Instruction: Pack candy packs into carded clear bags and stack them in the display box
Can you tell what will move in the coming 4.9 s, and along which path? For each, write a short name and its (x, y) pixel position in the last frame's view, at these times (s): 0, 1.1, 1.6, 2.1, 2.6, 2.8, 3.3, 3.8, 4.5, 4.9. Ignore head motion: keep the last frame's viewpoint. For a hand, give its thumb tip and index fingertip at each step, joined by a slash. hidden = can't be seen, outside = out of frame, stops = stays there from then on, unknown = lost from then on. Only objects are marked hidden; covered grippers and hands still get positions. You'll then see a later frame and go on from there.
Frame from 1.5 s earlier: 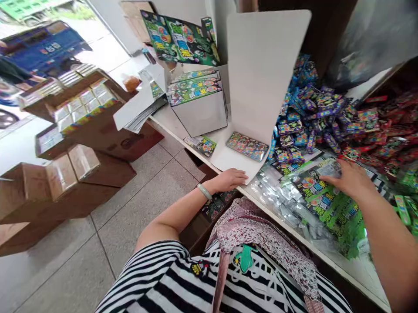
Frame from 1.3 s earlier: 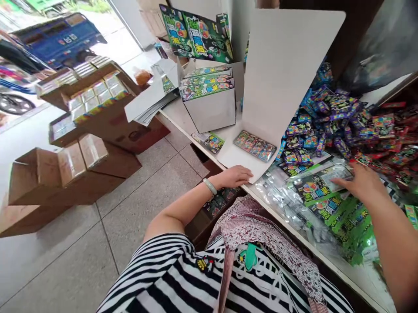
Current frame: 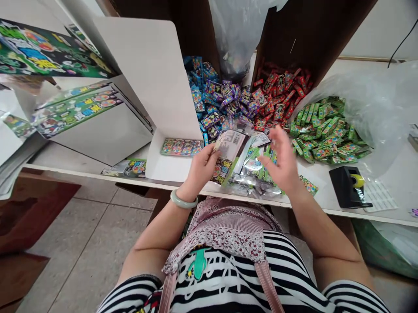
clear bag with printed card: (226, 156) (242, 207) (239, 206) (237, 203) (234, 207) (235, 209) (237, 207) (248, 203) (235, 165) (244, 157)
left hand: (221, 153)/(225, 150) (237, 191)/(235, 176) (235, 180)/(235, 180) (232, 179)/(231, 175) (236, 183)/(231, 181) (235, 182)/(232, 185) (233, 189)/(236, 183) (244, 183)/(243, 178) (239, 142)/(237, 141) (267, 150)/(267, 145)
right hand: (253, 159)/(258, 135) (255, 192)/(257, 179) (253, 184)/(255, 187) (250, 182)/(252, 175) (243, 186)/(245, 186) (243, 185)/(246, 188) (247, 187)/(247, 191) (259, 186)/(258, 185) (314, 187)/(313, 183) (307, 187)/(313, 180)

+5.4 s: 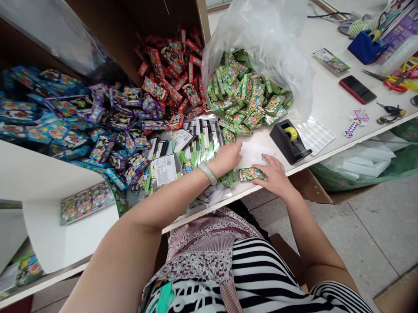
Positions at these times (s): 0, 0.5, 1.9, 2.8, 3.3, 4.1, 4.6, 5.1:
white sticker sheet: (255, 155) (236, 148) (212, 195) (207, 210) (210, 210) (217, 219) (219, 215) (216, 213)
left hand: (238, 156)/(241, 149) (217, 149)/(212, 141) (195, 189)/(196, 179) (193, 196)/(189, 189) (196, 199)/(189, 197) (205, 200)/(204, 202) (208, 199)/(207, 199) (207, 200)/(207, 200)
right hand: (254, 180)/(252, 167) (263, 156)/(267, 149) (233, 189)/(232, 174) (229, 194)/(232, 192) (233, 194)/(237, 193) (228, 199)/(233, 204) (226, 197)/(231, 202) (223, 198)/(225, 199)

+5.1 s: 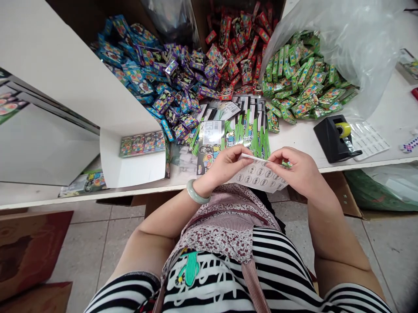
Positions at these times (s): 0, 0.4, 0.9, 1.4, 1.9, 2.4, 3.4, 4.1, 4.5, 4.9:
clear bag with printed card: (211, 144) (211, 144) (211, 144) (211, 144) (211, 144) (211, 144) (211, 144) (211, 144) (212, 149) (210, 157)
white sticker sheet: (259, 174) (257, 175) (257, 171) (256, 174) (258, 175) (260, 169) (288, 139) (291, 146) stops
green candy pack: (286, 163) (286, 163) (286, 163) (286, 163) (286, 163) (300, 156) (319, 145) (291, 155) stops
left hand: (254, 161)/(252, 161) (254, 158)/(247, 165) (253, 158)/(249, 162) (250, 155)/(242, 161) (254, 161)/(252, 160) (250, 153)/(245, 151) (278, 129)/(277, 125) (216, 114)/(213, 111) (203, 131)/(199, 118) (211, 139)/(209, 129)
right hand: (268, 163)/(269, 166) (266, 162)/(267, 164) (267, 161)/(266, 162) (265, 161)/(266, 161) (265, 162)/(269, 159) (281, 160)/(286, 151) (312, 154)/(317, 142) (309, 142)/(308, 138) (304, 143)/(305, 144) (307, 145)/(307, 147)

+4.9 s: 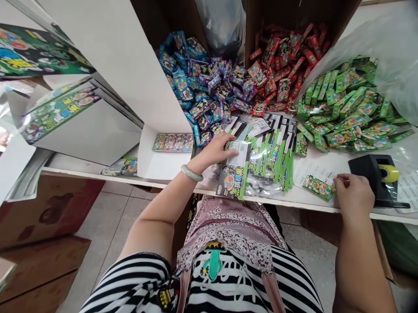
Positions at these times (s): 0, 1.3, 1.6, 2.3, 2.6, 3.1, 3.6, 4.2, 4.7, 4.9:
clear bag with printed card: (234, 170) (227, 212) (222, 210) (226, 211) (212, 191) (236, 151) (239, 158) (230, 162) (244, 155) (249, 153)
green candy pack: hidden hidden hidden hidden hidden (341, 141) (286, 167) (240, 168) (282, 157) (289, 151)
left hand: (238, 152)/(237, 142) (231, 185)/(231, 183) (223, 182)/(226, 181) (230, 192)/(231, 182) (198, 158)/(197, 153) (217, 154)/(209, 145) (223, 166)/(222, 155) (234, 173)/(252, 170) (246, 172)/(246, 141) (244, 168)/(249, 138)
right hand: (340, 179)/(339, 181) (233, 184)/(238, 186) (224, 180)/(231, 182) (226, 187)/(228, 184) (282, 154)/(280, 151) (336, 139)/(333, 143) (289, 166)/(293, 156) (245, 185)/(254, 155) (277, 170)/(283, 150) (281, 163)/(289, 140)

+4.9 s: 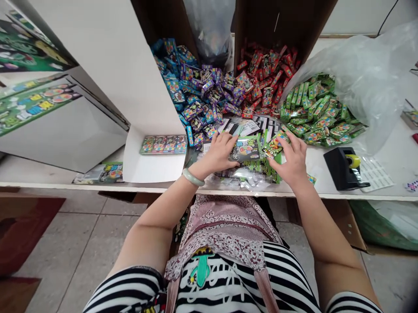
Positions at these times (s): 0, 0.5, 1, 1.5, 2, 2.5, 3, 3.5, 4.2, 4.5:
clear bag with printed card: (242, 149) (235, 166) (231, 161) (224, 153) (222, 150) (226, 159) (233, 160) (230, 167) (198, 176) (185, 168)
green candy pack: (276, 144) (263, 172) (254, 159) hidden hidden hidden hidden hidden hidden hidden
red candy pack: hidden hidden hidden (248, 112) (264, 119) (264, 148) (270, 145) (250, 160) hidden hidden
purple candy pack: hidden hidden hidden hidden hidden hidden hidden hidden (211, 131) (224, 127)
left hand: (237, 164)/(240, 136) (229, 179)/(235, 149) (231, 177)/(231, 146) (226, 169)/(219, 135) (222, 166)/(214, 136) (226, 177)/(218, 145) (233, 176)/(226, 143) (230, 186)/(223, 152) (202, 196)/(187, 163) (190, 190)/(172, 156)
right hand: (270, 156)/(275, 135) (266, 180)/(252, 165) (254, 171)/(248, 151) (244, 119)/(245, 108) (270, 123)/(272, 116) (267, 164)/(265, 140) (276, 155)/(265, 133) (251, 179)/(245, 152) (207, 134)/(213, 131) (224, 121)/(224, 123)

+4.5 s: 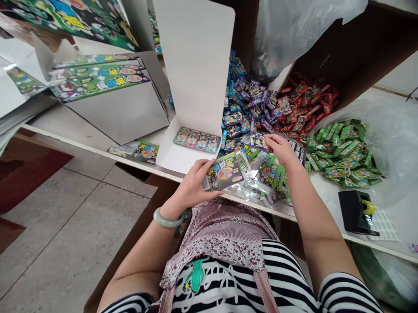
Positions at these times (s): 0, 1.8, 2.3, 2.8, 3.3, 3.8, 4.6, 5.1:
clear bag with printed card: (224, 171) (238, 174) (233, 175) (240, 166) (247, 175) (250, 175) (237, 168) (230, 167)
purple candy pack: (260, 142) hidden hidden (272, 169) (272, 172) (268, 174) hidden hidden
left hand: (222, 192)/(218, 158) (250, 193)/(247, 164) (243, 189)/(241, 169) (241, 190)/(237, 156) (243, 193)/(246, 161) (246, 194)/(247, 160) (237, 188)/(231, 155) (230, 185)/(225, 153)

